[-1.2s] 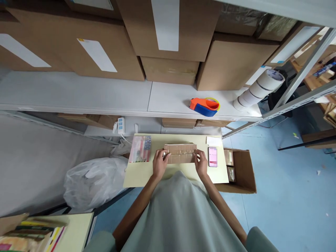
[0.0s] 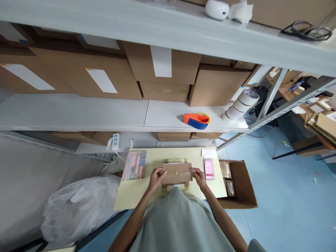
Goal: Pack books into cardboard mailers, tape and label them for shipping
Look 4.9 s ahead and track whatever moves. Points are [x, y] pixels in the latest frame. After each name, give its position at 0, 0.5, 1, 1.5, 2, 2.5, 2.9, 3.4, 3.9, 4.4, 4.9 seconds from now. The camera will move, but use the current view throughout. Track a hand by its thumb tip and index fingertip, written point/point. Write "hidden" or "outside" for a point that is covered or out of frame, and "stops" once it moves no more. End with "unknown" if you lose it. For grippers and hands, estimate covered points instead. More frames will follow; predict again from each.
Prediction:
orange and blue tape dispenser: [197, 120] [196, 120] [194, 121] [185, 156] [184, 166] [180, 177] [189, 173] [178, 168] [176, 170] [173, 173] [183, 173]
left hand: [166, 170]/[164, 172] [172, 139]/[173, 139] [172, 142]/[177, 141] [160, 169]/[162, 161] [159, 174]/[162, 170] [157, 176]/[161, 178] [146, 179]/[152, 181] [160, 170]/[163, 173] [166, 177]/[162, 167] [173, 177]/[172, 168] [172, 179]/[172, 172]
right hand: [192, 170]/[190, 171] [196, 127]/[198, 121] [192, 128]/[196, 122] [183, 167]/[185, 157] [184, 177]/[182, 164] [171, 184]/[181, 179] [175, 182]/[187, 178] [163, 174]/[177, 171] [160, 175]/[174, 175] [158, 179]/[171, 178] unknown

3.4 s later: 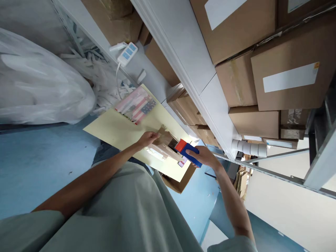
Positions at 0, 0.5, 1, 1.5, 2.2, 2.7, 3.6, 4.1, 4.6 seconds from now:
small cardboard mailer box: [165, 144] [167, 146] [167, 147] [166, 148] [165, 149] [170, 151] [174, 153] stops
orange and blue tape dispenser: [188, 152] [187, 153] [183, 153] [180, 154] [177, 155] [172, 154] [183, 161] [178, 159] [177, 159]
left hand: [162, 135]/[158, 137] [161, 144]/[161, 132] [168, 149]/[173, 142] [164, 149]/[167, 144] [159, 149]/[163, 141] [170, 144]/[164, 133] [172, 145]/[166, 133] [171, 145]/[164, 133] [170, 143]/[163, 130]

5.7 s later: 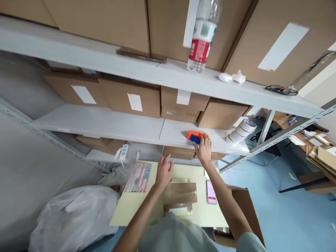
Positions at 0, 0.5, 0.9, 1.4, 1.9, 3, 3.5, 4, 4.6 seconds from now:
small cardboard mailer box: [180, 196] [182, 191] [182, 194] [187, 183] [180, 187] [183, 191] [180, 185] stops
left hand: [172, 161]/[171, 155] [179, 195]/[169, 189] [169, 192]/[169, 192] [170, 190]/[170, 187] [164, 203]/[165, 202] [173, 193]/[164, 191] [161, 189]/[159, 190] [162, 189]/[158, 191] [142, 177]/[135, 179]
right hand: [194, 142]/[200, 136] [184, 195]/[196, 189] [195, 193]/[192, 192] [202, 189]/[202, 190] [194, 199]/[194, 202] [192, 192]/[195, 193] [199, 191]/[198, 194] [198, 193]/[198, 198] [206, 198]/[208, 200]

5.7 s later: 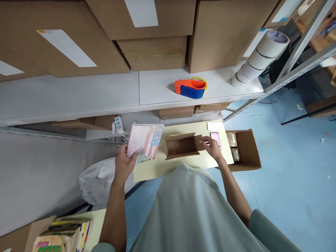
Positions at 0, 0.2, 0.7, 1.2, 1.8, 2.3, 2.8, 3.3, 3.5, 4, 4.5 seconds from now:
book with American flag cover: [145, 141] [161, 139] [185, 140] [183, 144] [184, 147] [184, 150] [183, 147] [184, 146] [185, 147] [182, 146] [182, 146]
left hand: [138, 150]/[132, 147] [153, 147]/[146, 143] [174, 146]/[176, 140] [172, 148]/[177, 142] [172, 149]/[179, 145] [176, 152]/[181, 149] [178, 149]/[183, 148] [178, 145]/[183, 142] [181, 148]/[185, 143] [177, 151]/[179, 143] [181, 162]/[171, 145]
right hand: [199, 141]/[199, 140] [196, 146]/[196, 143] [196, 153]/[195, 143] [196, 154]/[196, 143] [196, 156]/[195, 146] [197, 158]/[196, 146] [197, 156]/[198, 146] [198, 154]/[199, 146] [201, 152]/[198, 146] [200, 152]/[201, 141] [190, 162]/[188, 148]

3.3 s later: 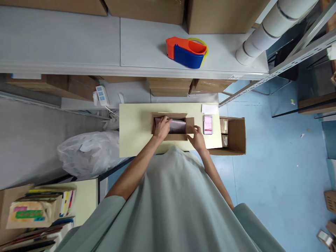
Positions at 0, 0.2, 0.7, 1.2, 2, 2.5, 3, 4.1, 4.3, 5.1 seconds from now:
orange and blue tape dispenser: [187, 52] [187, 52] [187, 52] [187, 52] [187, 52] [187, 52] [187, 52] [185, 52] [183, 53] [167, 125]
left hand: [167, 124]/[173, 122] [170, 127]/[175, 123] [165, 130]/[168, 122] [169, 141]/[159, 123] [157, 129]/[157, 124] [160, 131]/[161, 127] [166, 130]/[160, 128] [158, 73]/[158, 69] [148, 79]/[155, 75] [145, 135]/[144, 129]
right hand: [188, 135]/[189, 127] [191, 133]/[188, 127] [190, 133]/[192, 122] [178, 142]/[177, 128] [185, 129]/[185, 121] [189, 129]/[188, 127] [179, 127]/[186, 127] [178, 59]/[187, 50] [178, 63]/[186, 56] [167, 133]/[169, 120]

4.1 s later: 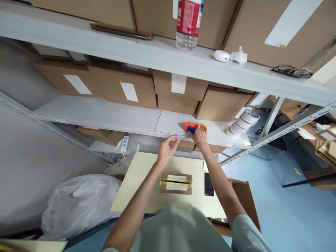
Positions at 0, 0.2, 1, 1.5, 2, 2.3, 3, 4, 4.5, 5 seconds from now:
orange and blue tape dispenser: [195, 128] [194, 129] [176, 176] [172, 181] [173, 186] [172, 195] [180, 184] [166, 178] [167, 180] [181, 181]
left hand: [179, 140]/[179, 137] [173, 143]/[176, 140] [158, 182]/[158, 176] [153, 187]/[155, 182] [155, 190]/[157, 185] [156, 187]/[158, 190] [151, 182]/[154, 185] [165, 179]/[166, 178] [166, 186]/[169, 176] [168, 186]/[170, 178]
right hand: [191, 131]/[196, 127] [190, 133]/[195, 130] [174, 184]/[178, 172] [170, 190]/[173, 177] [171, 196]/[174, 181] [167, 201]/[176, 194] [174, 185]/[186, 185] [160, 179]/[172, 180] [161, 181]/[173, 181] [174, 182]/[187, 183]

